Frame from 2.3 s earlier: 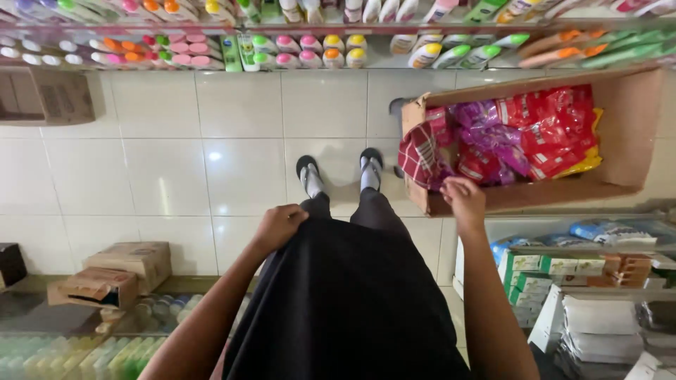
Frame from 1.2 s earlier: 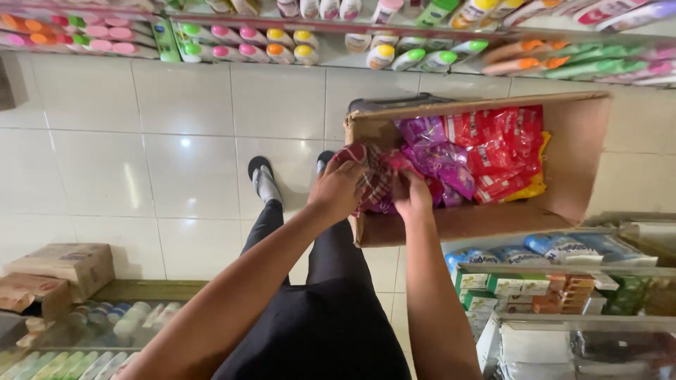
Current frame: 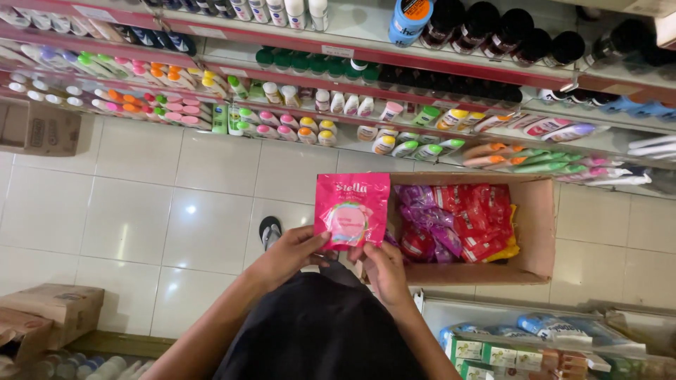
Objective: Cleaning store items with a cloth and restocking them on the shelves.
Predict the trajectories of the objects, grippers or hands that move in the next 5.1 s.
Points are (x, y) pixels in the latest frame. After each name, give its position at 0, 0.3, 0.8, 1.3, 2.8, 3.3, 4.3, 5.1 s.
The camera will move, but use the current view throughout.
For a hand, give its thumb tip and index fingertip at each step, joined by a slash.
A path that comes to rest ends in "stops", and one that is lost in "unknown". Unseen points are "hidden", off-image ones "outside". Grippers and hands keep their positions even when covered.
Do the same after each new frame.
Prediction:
pink Stella air freshener pouch: (352, 211) (345, 224) (303, 224) (269, 189) hidden (93, 113) (109, 120) (53, 75)
red plaid cloth: (370, 216) (363, 216) (363, 216) (341, 211) outside (182, 80) (133, 65) outside
left hand: (325, 232)/(333, 231) (287, 220)/(301, 225) (299, 224)/(316, 218) (228, 172)/(273, 171) (73, 112)/(146, 99) (27, 76)/(97, 60) (69, 84)/(124, 85) outside/(32, 4)
right hand: (368, 245)/(356, 256) (369, 230)/(366, 243) (341, 249)/(335, 270) (348, 204)/(361, 180) (47, 117)/(75, 62) (229, 72)/(220, 51) (160, 45)/(177, 24) outside

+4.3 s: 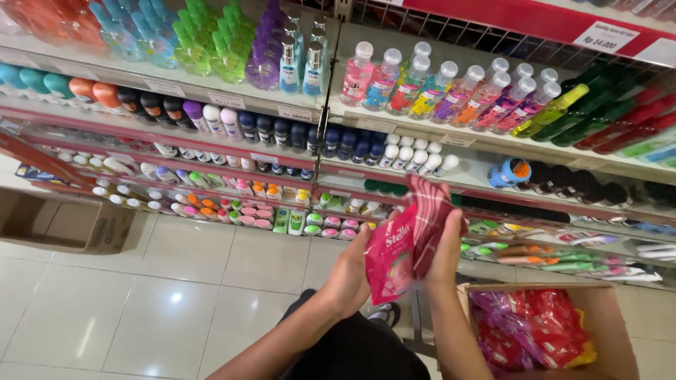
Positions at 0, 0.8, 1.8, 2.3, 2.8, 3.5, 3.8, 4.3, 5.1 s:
pink Stella air freshener pouch: (391, 253) (384, 229) (373, 219) (373, 227) (373, 234) (378, 236) (380, 236) (373, 234) (375, 226)
red plaid cloth: (428, 222) (429, 236) (407, 266) (429, 219) (424, 238) (393, 229) (406, 252) (405, 218) (400, 272)
left hand: (370, 229)/(403, 230) (357, 204)/(387, 189) (335, 189)/(359, 156) (374, 216)/(398, 191) (332, 204)/(358, 178) (344, 220)/(358, 191) (343, 219)/(373, 192) (341, 209)/(371, 185) (307, 206)/(335, 171)
right hand: (454, 212)/(436, 192) (453, 270)/(427, 217) (415, 245)/(410, 211) (375, 279)/(390, 218) (445, 248)/(436, 201) (418, 271)/(415, 202) (430, 228)/(415, 204) (398, 242)/(407, 208) (412, 229)/(389, 221)

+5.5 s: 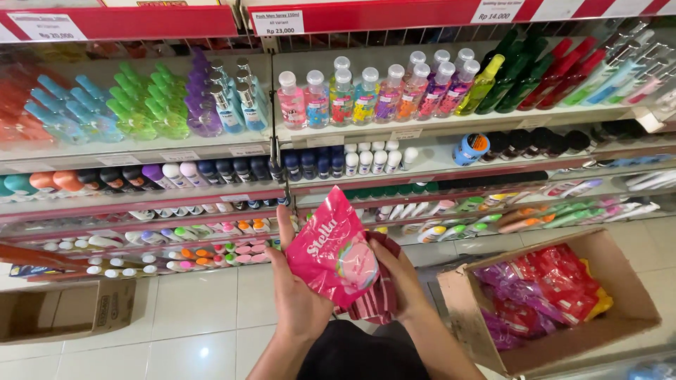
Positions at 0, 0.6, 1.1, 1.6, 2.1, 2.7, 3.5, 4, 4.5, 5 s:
pink Stella air freshener pouch: (332, 249) (382, 295) (391, 223) (449, 236) (475, 264) (509, 289) (461, 276) (448, 258) (422, 252) (423, 266)
red plaid cloth: (376, 290) (395, 255) (428, 246) (494, 218) (503, 208) (492, 206) (513, 245) (477, 252) (457, 293) (462, 229)
left hand: (265, 249)/(284, 208) (358, 292)/(370, 269) (378, 262)/(389, 248) (445, 282)/(442, 241) (455, 272)/(466, 245) (435, 279)/(462, 249) (427, 267)/(433, 235) (405, 256)/(426, 226) (378, 252)/(390, 234) (398, 249)/(416, 248)
right hand: (375, 243)/(364, 234) (401, 261)/(396, 247) (449, 288)/(423, 240) (495, 273)/(477, 213) (527, 187)/(502, 159) (530, 191)/(485, 175) (523, 241)/(488, 210) (482, 213)/(437, 216) (453, 243)/(438, 238) (484, 264)/(469, 256)

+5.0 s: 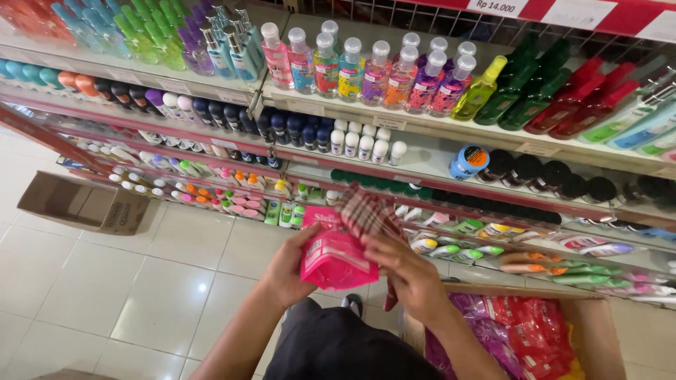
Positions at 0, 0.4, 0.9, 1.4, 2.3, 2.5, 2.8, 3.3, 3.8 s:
pink Stella air freshener pouch: (336, 251) (330, 246) (340, 277) (318, 276) (316, 309) (310, 309) (316, 303) (322, 288) (335, 239)
red plaid cloth: (374, 224) (428, 224) (410, 242) (417, 249) (391, 270) (390, 273) (392, 278) (394, 289) (406, 245)
left hand: (317, 226)/(337, 232) (302, 225)/(318, 229) (323, 247)/(337, 259) (299, 231)/(323, 232) (308, 249)/(327, 252) (308, 248)/(325, 257) (311, 246)/(327, 266) (312, 237)/(324, 251) (307, 229)/(334, 225)
right hand: (383, 266)/(369, 252) (481, 222)/(470, 201) (445, 202)/(422, 188) (435, 205)/(388, 186) (400, 233)/(385, 215) (401, 241)/(387, 220) (409, 245)/(382, 236) (429, 247)/(392, 228) (424, 247)/(431, 224)

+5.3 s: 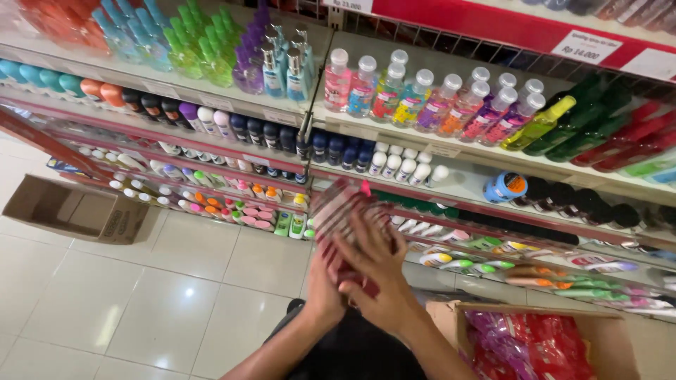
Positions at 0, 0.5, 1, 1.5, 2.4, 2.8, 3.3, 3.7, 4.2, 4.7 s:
pink Stella air freshener pouch: (364, 190) (321, 242) (286, 220) (286, 234) (266, 232) (270, 220) (271, 225) (270, 229) (283, 228) (323, 254)
red plaid cloth: (349, 227) (331, 195) (355, 226) (308, 288) (376, 227) (293, 223) (343, 230) (308, 275) (312, 283) (346, 291)
left hand: (348, 247)/(359, 238) (308, 242)/(331, 258) (262, 224)/(288, 217) (264, 235)/(293, 217) (224, 223)/(251, 208) (265, 246)/(284, 248) (243, 233)/(265, 217) (233, 224)/(268, 208) (245, 223)/(275, 209) (276, 254)/(275, 237)
right hand: (339, 287)/(335, 240) (325, 217)/(337, 180) (383, 219)/(368, 209) (322, 241)/(320, 215) (428, 212)/(400, 202) (289, 268)/(287, 228) (369, 224)/(351, 213) (319, 230)/(319, 207) (317, 249)/(306, 226) (348, 242)/(342, 236)

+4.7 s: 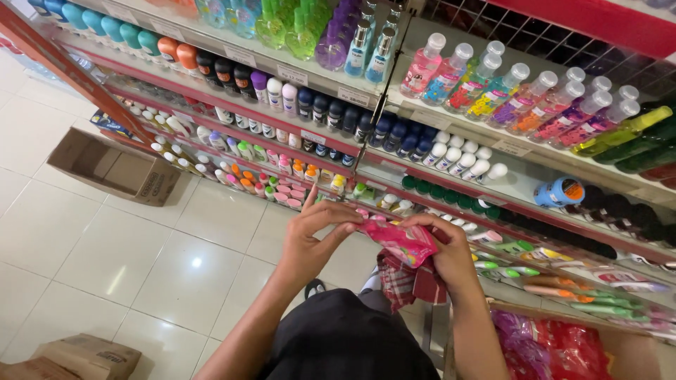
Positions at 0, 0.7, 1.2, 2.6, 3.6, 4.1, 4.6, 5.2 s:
pink Stella air freshener pouch: (397, 240) (379, 244) (373, 246) (345, 224) (371, 238) (372, 237) (360, 248) (367, 263)
red plaid cloth: (409, 279) (401, 244) (374, 272) (374, 280) (397, 255) (387, 261) (374, 282) (398, 295)
left hand: (359, 234)/(361, 217) (372, 236)/(372, 229) (377, 244)/(375, 234) (307, 196)/(316, 194) (372, 231)/(375, 221) (374, 235)/(376, 228) (371, 241)/(376, 235) (387, 258)/(390, 248)
right hand: (414, 232)/(409, 225) (402, 267)/(420, 226) (376, 258)/(381, 241) (392, 237)/(391, 231) (399, 237)/(415, 228) (377, 262)/(381, 242) (374, 268)/(372, 250) (409, 270)/(413, 240)

